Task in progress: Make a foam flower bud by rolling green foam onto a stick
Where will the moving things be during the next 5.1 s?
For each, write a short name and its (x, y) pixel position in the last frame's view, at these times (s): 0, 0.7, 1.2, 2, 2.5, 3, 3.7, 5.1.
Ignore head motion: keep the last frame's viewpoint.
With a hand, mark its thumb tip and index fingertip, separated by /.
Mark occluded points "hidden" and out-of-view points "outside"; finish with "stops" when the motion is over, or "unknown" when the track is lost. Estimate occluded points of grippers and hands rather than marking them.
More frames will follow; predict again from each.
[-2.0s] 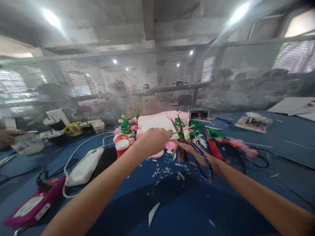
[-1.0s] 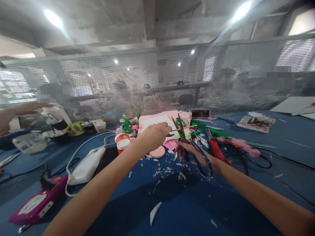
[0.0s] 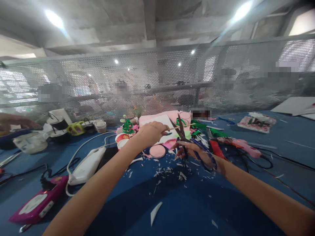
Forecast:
wooden stick with green wrapping: (174, 128) (186, 126) (187, 126) (187, 126) (185, 128) (181, 130) (187, 127) (187, 126)
right hand: (182, 142)/(173, 145) (184, 140)/(175, 144) (182, 140)/(176, 142) (184, 140)/(178, 141) (183, 139)/(180, 142) (181, 143)/(182, 149) (183, 138)/(183, 150) (183, 140)/(185, 148)

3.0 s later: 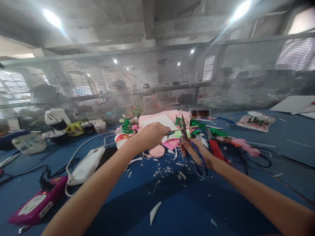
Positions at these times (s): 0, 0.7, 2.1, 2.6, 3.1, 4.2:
wooden stick with green wrapping: (180, 130) (186, 127) (186, 126) (187, 127) stops

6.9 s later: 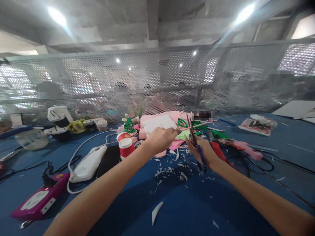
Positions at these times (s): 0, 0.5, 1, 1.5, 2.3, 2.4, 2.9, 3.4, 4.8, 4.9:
wooden stick with green wrapping: (192, 127) (190, 126) (190, 126) (190, 126) (184, 124) (184, 124) (185, 124) (190, 128) stops
left hand: (170, 134)/(177, 129) (169, 134)/(175, 130) (168, 133)/(174, 129) (169, 133)/(176, 129) (165, 130)/(172, 126) (164, 129)/(171, 125) (166, 130)/(173, 127) (169, 133)/(176, 129) (167, 132)/(174, 129) (167, 131)/(174, 128)

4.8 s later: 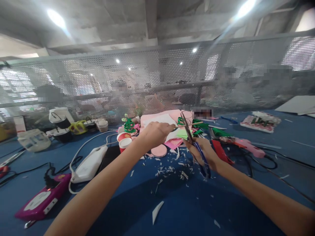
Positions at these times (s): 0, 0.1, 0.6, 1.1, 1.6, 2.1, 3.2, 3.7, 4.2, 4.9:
left hand: (166, 131)/(174, 128) (166, 131)/(174, 127) (168, 132)/(175, 128) (167, 130)/(173, 128) (169, 134)/(177, 130) (174, 133)/(178, 130) (170, 129)/(174, 126) (172, 132)/(176, 129) (170, 133)/(176, 130) (171, 134)/(176, 131)
right hand: (183, 141)/(190, 150) (184, 141)/(190, 149) (186, 141)/(190, 146) (184, 141)/(190, 150) (182, 144)/(188, 153) (183, 142)/(187, 148) (184, 142)/(189, 151) (183, 144)/(189, 152) (180, 144)/(185, 149) (181, 143)/(181, 149)

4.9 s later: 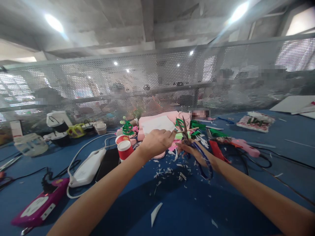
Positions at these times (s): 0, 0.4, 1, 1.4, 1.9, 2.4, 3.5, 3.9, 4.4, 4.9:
left hand: (168, 137)/(174, 133) (173, 140)/(176, 136) (175, 139)/(177, 136) (172, 137)/(177, 136) (170, 135)/(174, 134) (172, 136)/(174, 135) (173, 136)/(174, 135) (172, 136)/(174, 135) (170, 137)/(174, 137) (167, 145)/(171, 140)
right hand: (178, 145)/(179, 151) (181, 145)/(177, 145) (183, 144)/(177, 142) (182, 147)/(178, 141) (180, 149)/(176, 144) (182, 145)/(177, 143) (181, 146)/(178, 143) (180, 147)/(178, 143) (179, 146)/(178, 143) (178, 146)/(178, 151)

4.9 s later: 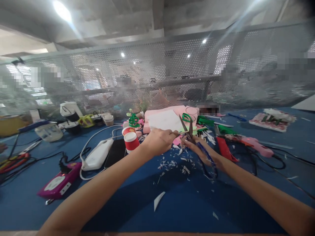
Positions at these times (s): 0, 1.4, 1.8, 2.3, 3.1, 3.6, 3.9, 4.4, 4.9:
left hand: (171, 138)/(176, 133) (171, 136)/(176, 133) (171, 137)/(177, 133) (172, 137)/(177, 132) (177, 134)/(184, 134) (172, 137)/(182, 133) (173, 135)/(179, 136) (173, 133)/(181, 131) (172, 138)/(183, 133)
right hand: (183, 140)/(182, 144) (183, 142)/(189, 147) (183, 141)/(190, 146) (186, 142)/(190, 145) (186, 141)/(190, 144) (186, 141)/(189, 144) (188, 142)/(190, 147) (187, 141)/(190, 146) (185, 142)/(189, 144)

